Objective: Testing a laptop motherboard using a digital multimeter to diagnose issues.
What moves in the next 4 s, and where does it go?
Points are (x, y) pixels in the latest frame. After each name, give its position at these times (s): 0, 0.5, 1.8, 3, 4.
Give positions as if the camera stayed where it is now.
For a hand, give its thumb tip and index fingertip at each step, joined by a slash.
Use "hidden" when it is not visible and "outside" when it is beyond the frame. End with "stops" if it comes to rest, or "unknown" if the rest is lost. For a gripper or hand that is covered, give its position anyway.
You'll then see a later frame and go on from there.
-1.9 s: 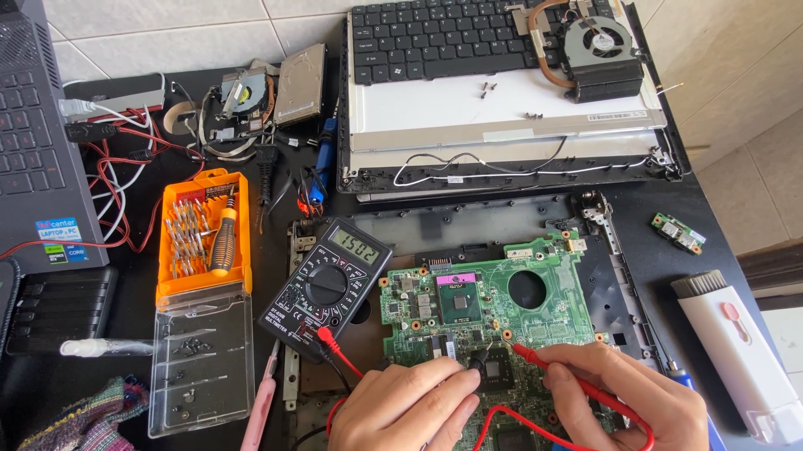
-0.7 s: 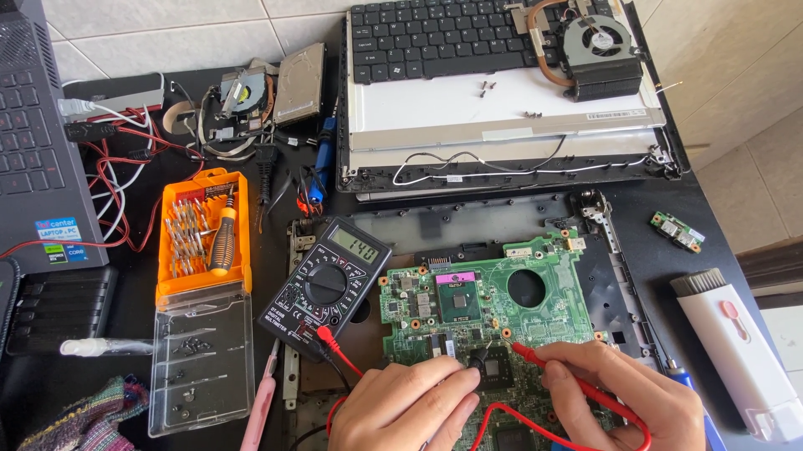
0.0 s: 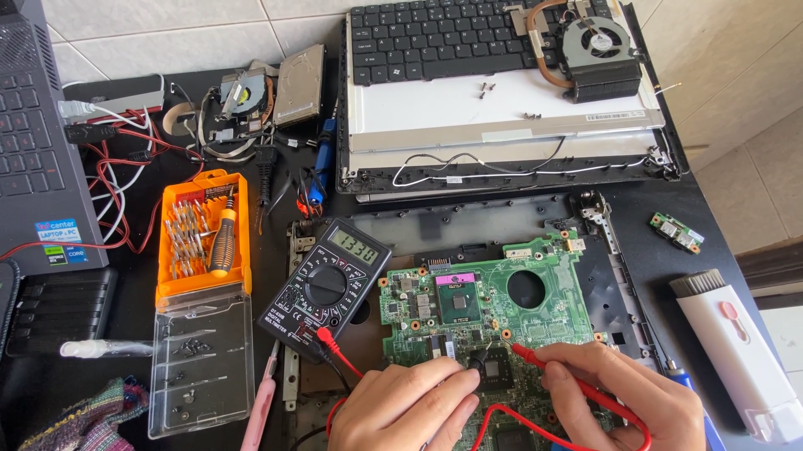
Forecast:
red multimeter probe: (571, 378) (571, 379) (590, 373) (607, 403) (602, 404)
black multimeter probe: (476, 365) (474, 365) (474, 364) (507, 393) (504, 391)
left hand: (469, 384)/(474, 381) (470, 386)/(475, 381) (466, 387)/(474, 379) (499, 411)/(510, 393) (494, 406)/(508, 396)
right hand: (555, 365)/(535, 373) (557, 367)/(535, 373) (556, 356)/(550, 359) (569, 383)/(555, 391) (565, 383)/(551, 394)

